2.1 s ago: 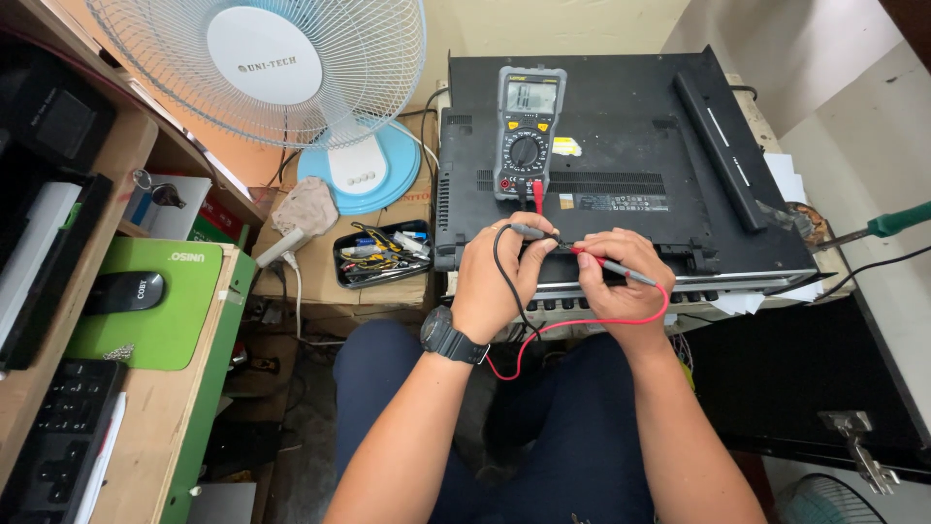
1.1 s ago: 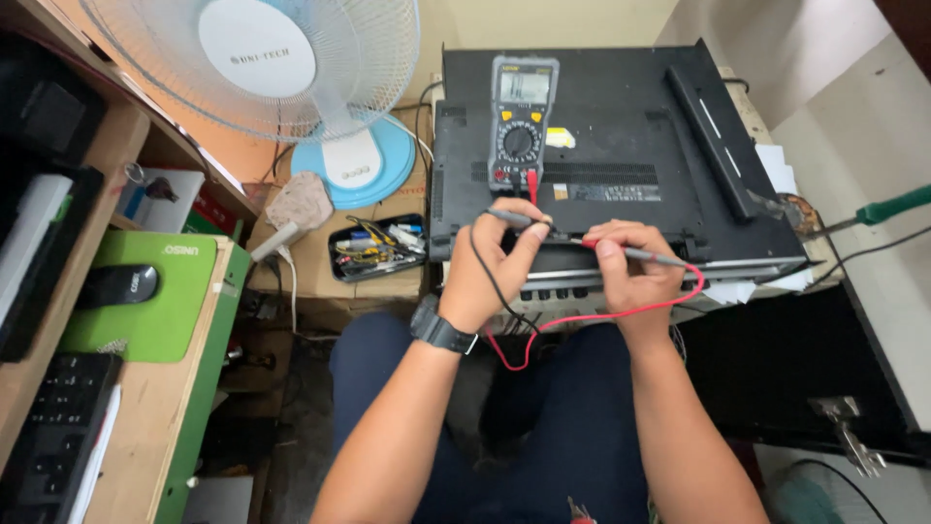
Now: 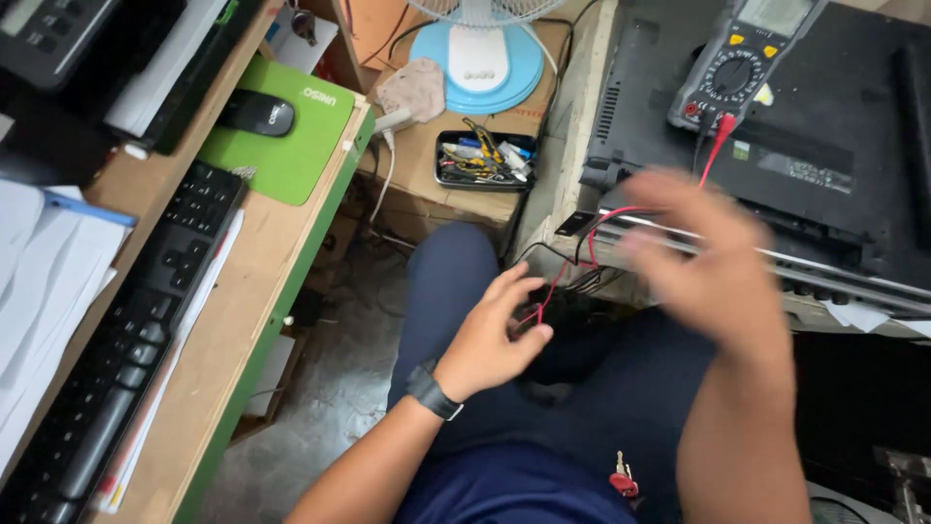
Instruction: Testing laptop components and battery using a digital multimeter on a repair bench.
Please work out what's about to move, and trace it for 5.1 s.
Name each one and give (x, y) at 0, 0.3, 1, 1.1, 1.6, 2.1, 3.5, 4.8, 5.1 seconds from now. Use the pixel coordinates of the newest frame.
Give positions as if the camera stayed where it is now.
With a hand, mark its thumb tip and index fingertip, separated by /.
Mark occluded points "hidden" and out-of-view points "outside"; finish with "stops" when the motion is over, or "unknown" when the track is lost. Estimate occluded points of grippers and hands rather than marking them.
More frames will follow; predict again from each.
grey digital multimeter: (743, 55) (743, 55) (612, 194) (580, 227) (524, 233) (430, 160) (438, 122) (450, 113) (450, 113)
red test probe with lead: (611, 218) (611, 218) hidden hidden hidden (467, 276) hidden (472, 207) (484, 219)
small black tool tray: (486, 160) (486, 160) (486, 160) (486, 160) (486, 160) (486, 160) (498, 144) (502, 137) (502, 137)
left hand: (545, 331)/(543, 282) (555, 314)/(555, 267) (618, 277)/(563, 163) (627, 261)/(587, 187) (532, 229)/(525, 202) (451, 149)/(425, 136) (461, 138)/(418, 104) (481, 195)/(482, 198) (476, 187)/(481, 193)
right hand: (626, 242)/(629, 192) (703, 103)/(832, 46) (595, 251)/(685, 164) (568, 276)/(659, 211) (528, 327)/(566, 232) (489, 355)/(478, 302) (500, 192)/(542, 175) (491, 252)/(477, 205) (483, 229)/(480, 228)

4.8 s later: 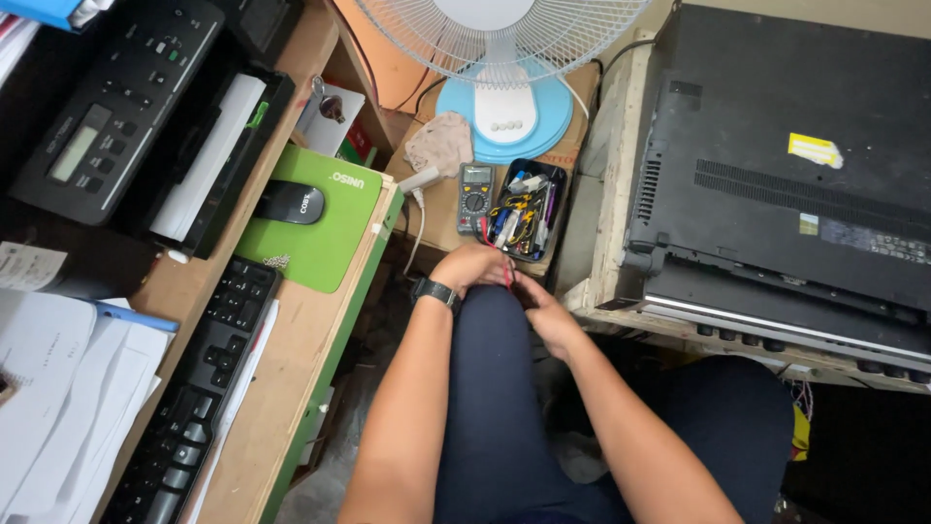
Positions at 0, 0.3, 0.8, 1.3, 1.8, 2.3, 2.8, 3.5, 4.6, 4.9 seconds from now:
red test probe with lead: (505, 269) (517, 282) (528, 291) (535, 263) (548, 246) (529, 210) (543, 234) hidden hidden hidden
left hand: (513, 259)/(514, 260) (508, 255)/(513, 258) (489, 241)/(481, 261) (520, 249)/(520, 259) (500, 178)/(510, 190) (492, 201)/(490, 200) (532, 228)/(539, 218) (530, 272)/(537, 255) (538, 371)/(526, 344) (517, 314)/(517, 290)
right hand: (526, 322)/(510, 271) (518, 295)/(513, 292) (546, 336)/(550, 351) (543, 278)/(548, 257) (556, 290)/(546, 289) (563, 231)/(590, 208) (544, 254)/(580, 221) (542, 302)/(553, 261) (809, 383)/(756, 355) (930, 371)/(902, 335)

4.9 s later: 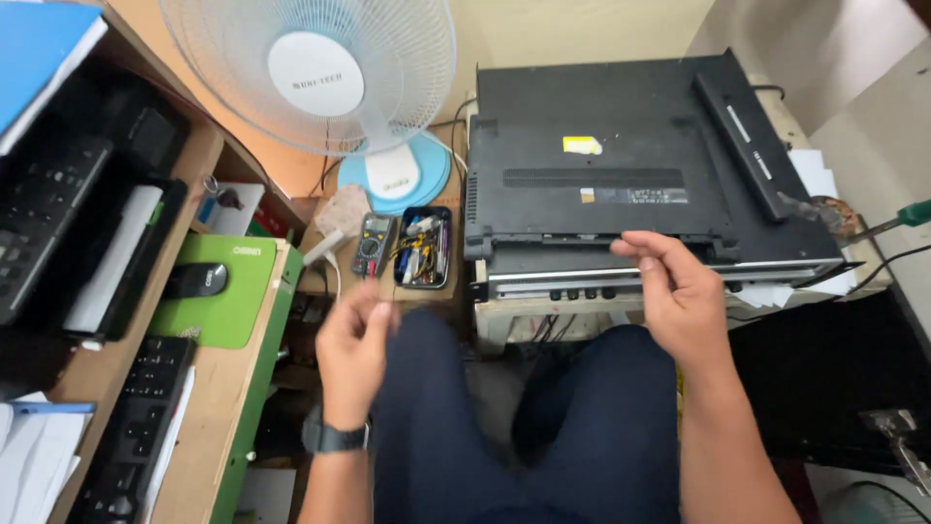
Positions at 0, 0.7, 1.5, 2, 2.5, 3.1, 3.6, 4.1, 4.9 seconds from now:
black laptop with yellow sticker: (596, 178) (596, 178) (596, 178) (596, 178) (589, 180) (575, 179) (502, 240) (498, 261) (495, 263)
left hand: (383, 307)/(379, 289) (486, 215)/(467, 200) (474, 221)/(465, 201) (474, 221)/(465, 202) (479, 183)/(473, 183) (447, 234)/(434, 216) (387, 297)/(379, 265) (396, 320)/(387, 277) (387, 328)/(377, 282)
right hand: (648, 259)/(620, 239) (553, 253)/(544, 210) (532, 238)/(514, 215) (613, 184)/(610, 160) (696, 238)/(720, 210) (781, 234)/(800, 205) (687, 292)/(680, 244) (665, 290)/(656, 251) (669, 275)/(654, 253)

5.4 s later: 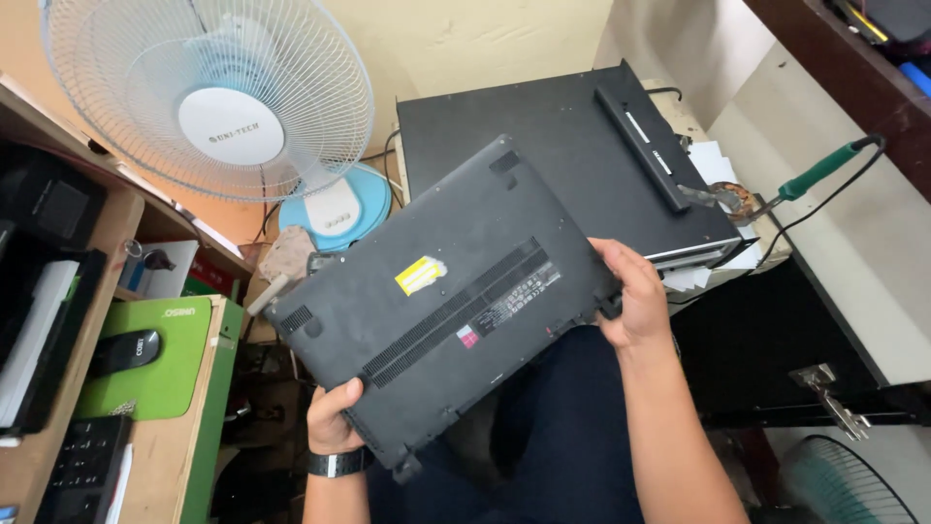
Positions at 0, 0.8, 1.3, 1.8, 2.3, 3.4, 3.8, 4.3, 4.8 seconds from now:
black laptop with yellow sticker: (444, 298) (488, 213) (516, 247) (509, 232) (514, 242) (517, 229) stops
long black laptop battery: (642, 148) (642, 148) (642, 148) (642, 148) (642, 148) (542, 150) (513, 219) (517, 227) (524, 226)
left hand: (357, 381)/(366, 336) (414, 308)/(427, 267) (518, 323)/(517, 288) (537, 291)/(559, 320) (552, 306)/(578, 334) (579, 281)/(542, 194) (409, 242)/(413, 223) (415, 236)/(421, 228) (406, 228)/(421, 230)
right hand: (606, 247)/(582, 242) (561, 202)/(560, 174) (509, 137)/(513, 170) (446, 166)/(462, 174) (484, 170)/(481, 151) (541, 168)/(573, 133) (590, 186)/(580, 165) (586, 200)/(612, 173) (577, 206)/(617, 170)

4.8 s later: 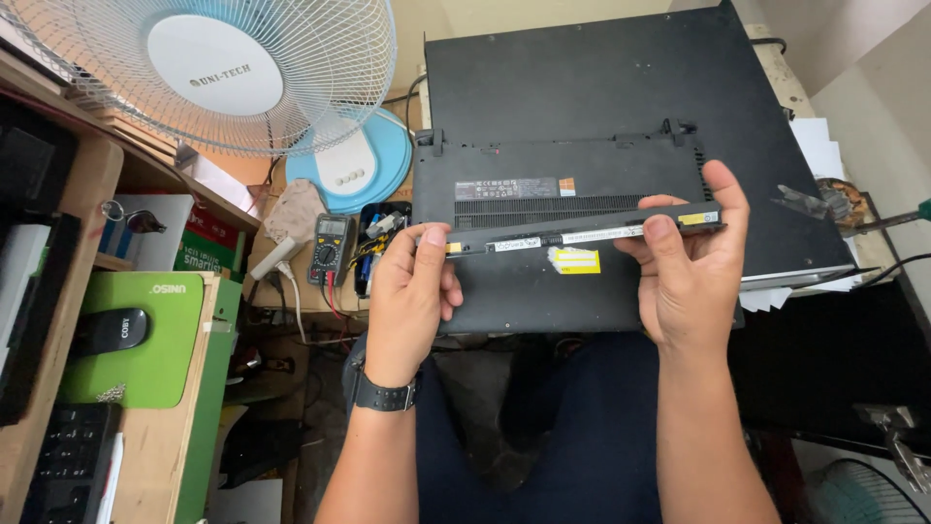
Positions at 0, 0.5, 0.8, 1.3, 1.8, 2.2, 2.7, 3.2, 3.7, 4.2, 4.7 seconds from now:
long black laptop battery: (579, 233) (580, 238) (580, 241) (561, 234) (558, 238) (542, 252) stops
yellow and black pliers bunch: (372, 249) (372, 249) (372, 249) (372, 249) (372, 249) (372, 249) (372, 249) (372, 249) (389, 239) (394, 245) (302, 305)
left hand: (431, 231)/(449, 229) (436, 238)/(450, 232) (437, 242)/(448, 231) (461, 262)/(454, 233) (471, 247)/(464, 232) (338, 272)/(335, 254) (373, 312)/(365, 300) (373, 313)/(371, 300) (368, 313)/(367, 300) (364, 310)/(370, 298) (272, 339)/(253, 309)
right hand: (656, 218)/(715, 170) (652, 225)/(704, 178) (649, 229)/(703, 180) (641, 227)/(681, 180) (638, 232)/(649, 205) (656, 260)/(645, 255) (386, 341)/(385, 320) (391, 263)/(379, 242) (387, 241)/(378, 229) (392, 236)/(389, 224) (273, 322)/(272, 286)

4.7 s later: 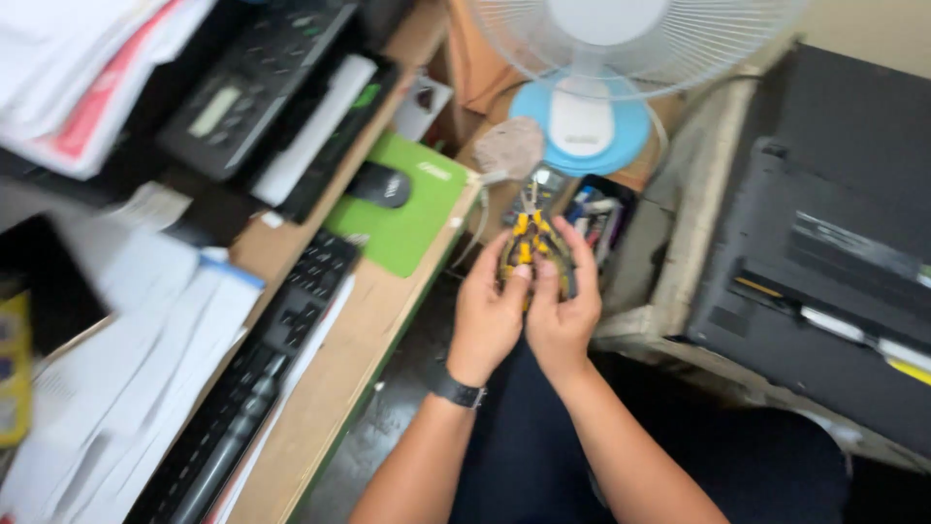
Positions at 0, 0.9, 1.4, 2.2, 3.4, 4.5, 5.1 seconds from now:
yellow and black pliers bunch: (534, 245) (400, 266) (396, 278) stops
left hand: (524, 268)/(510, 230) (410, 291)/(401, 258) (555, 291)/(556, 269) (561, 284)/(568, 265) (561, 284)/(568, 268) (563, 284)/(569, 270) (575, 241)/(575, 232)
right hand: (551, 256)/(568, 223) (573, 260)/(574, 242) (582, 248)/(583, 243) (563, 232)/(571, 223) (560, 244)/(564, 238) (570, 226)/(575, 230) (606, 258)/(608, 265)

